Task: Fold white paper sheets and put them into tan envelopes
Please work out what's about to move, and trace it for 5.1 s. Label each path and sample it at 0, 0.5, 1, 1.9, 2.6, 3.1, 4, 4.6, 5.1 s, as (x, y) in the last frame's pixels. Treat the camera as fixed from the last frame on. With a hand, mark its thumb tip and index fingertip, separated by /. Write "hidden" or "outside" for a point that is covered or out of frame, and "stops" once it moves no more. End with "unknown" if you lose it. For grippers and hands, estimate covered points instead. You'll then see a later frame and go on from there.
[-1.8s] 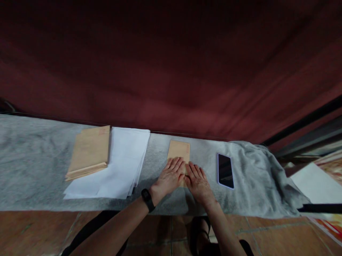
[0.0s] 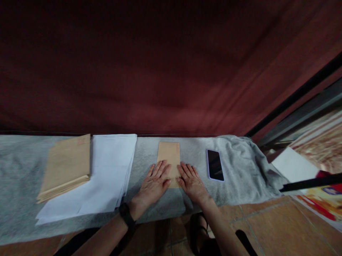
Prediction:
left hand: (169, 180)/(171, 167) (175, 190)/(178, 175) (181, 203)/(183, 183) (182, 217)/(186, 194) (179, 205)/(184, 200) (172, 191)/(178, 182) (174, 179)/(178, 165) (176, 173)/(179, 162) (175, 170)/(178, 161)

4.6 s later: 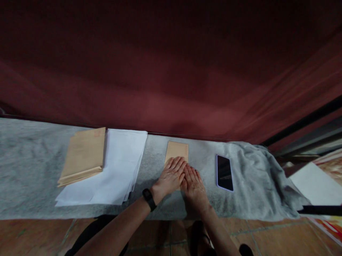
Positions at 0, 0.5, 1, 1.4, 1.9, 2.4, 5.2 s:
left hand: (183, 175)/(187, 164) (182, 172)/(186, 163) (182, 168)/(186, 160) (184, 165)/(188, 157) (178, 160)/(178, 150) (175, 161)/(173, 152) (175, 170)/(176, 159)

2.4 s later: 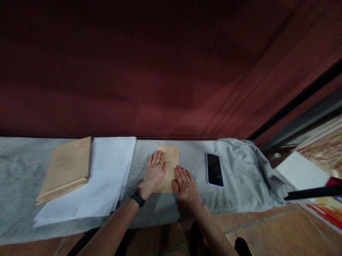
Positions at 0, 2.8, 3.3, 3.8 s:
left hand: (165, 164)/(163, 155) (166, 173)/(166, 162) (166, 176)/(167, 165) (174, 181)/(175, 169)

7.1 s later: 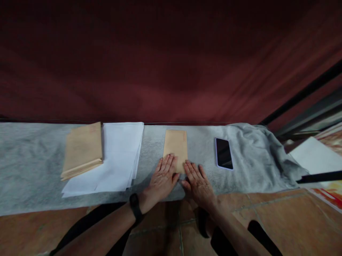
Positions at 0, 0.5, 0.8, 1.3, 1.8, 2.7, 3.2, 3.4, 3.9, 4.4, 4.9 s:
tan envelope: (175, 151) (175, 151) (175, 151) (176, 148) (180, 146) (202, 147) (203, 151) stops
left hand: (177, 174)/(177, 159) (170, 172)/(167, 158) (165, 172)/(171, 163) (164, 171)/(174, 163) (167, 168)/(179, 158) (189, 165)/(190, 154) unknown
right hand: (183, 181)/(184, 165) (186, 180)/(186, 166) (186, 175)/(184, 163) (186, 172)/(181, 162) (196, 164)/(191, 156) (212, 161)/(212, 153) (214, 168)/(213, 160) (215, 168)/(212, 162) (214, 166)/(211, 162) (217, 167)/(214, 165) (210, 167)/(206, 165)

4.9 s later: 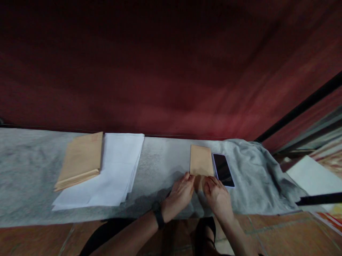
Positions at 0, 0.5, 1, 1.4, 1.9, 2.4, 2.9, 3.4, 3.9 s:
white paper sheet: (114, 168) (114, 168) (114, 168) (114, 169) (127, 174) (162, 176) (167, 171) stops
left hand: (191, 187)/(197, 180) (138, 163)/(131, 155) (136, 166)/(131, 162) (132, 165)/(135, 162) (145, 164)/(148, 163) (170, 166)/(173, 164) (165, 175)/(159, 164) (164, 175)/(162, 163) (162, 177)/(164, 164)
right hand: (208, 184)/(204, 181) (197, 182)/(194, 181) (186, 181)/(183, 179) (185, 183)/(180, 182) (180, 183)/(176, 179) (178, 176)/(179, 166) (186, 176)/(186, 161) (183, 177)/(183, 165) (165, 180)/(168, 166)

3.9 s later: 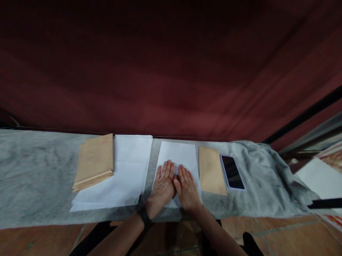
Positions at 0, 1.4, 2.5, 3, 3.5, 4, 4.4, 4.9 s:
left hand: (171, 178)/(173, 165) (155, 176)/(159, 166) (166, 159)/(162, 150) (172, 173)/(173, 160) (170, 181)/(165, 166) (175, 193)/(179, 177) (171, 194)/(171, 177) (176, 176)/(179, 163)
right hand: (176, 182)/(178, 167) (182, 184)/(186, 171) (179, 159)/(185, 151) (178, 174)/(179, 161) (183, 191)/(186, 175) (184, 193)/(185, 178) (182, 195)/(184, 179) (181, 177)/(182, 164)

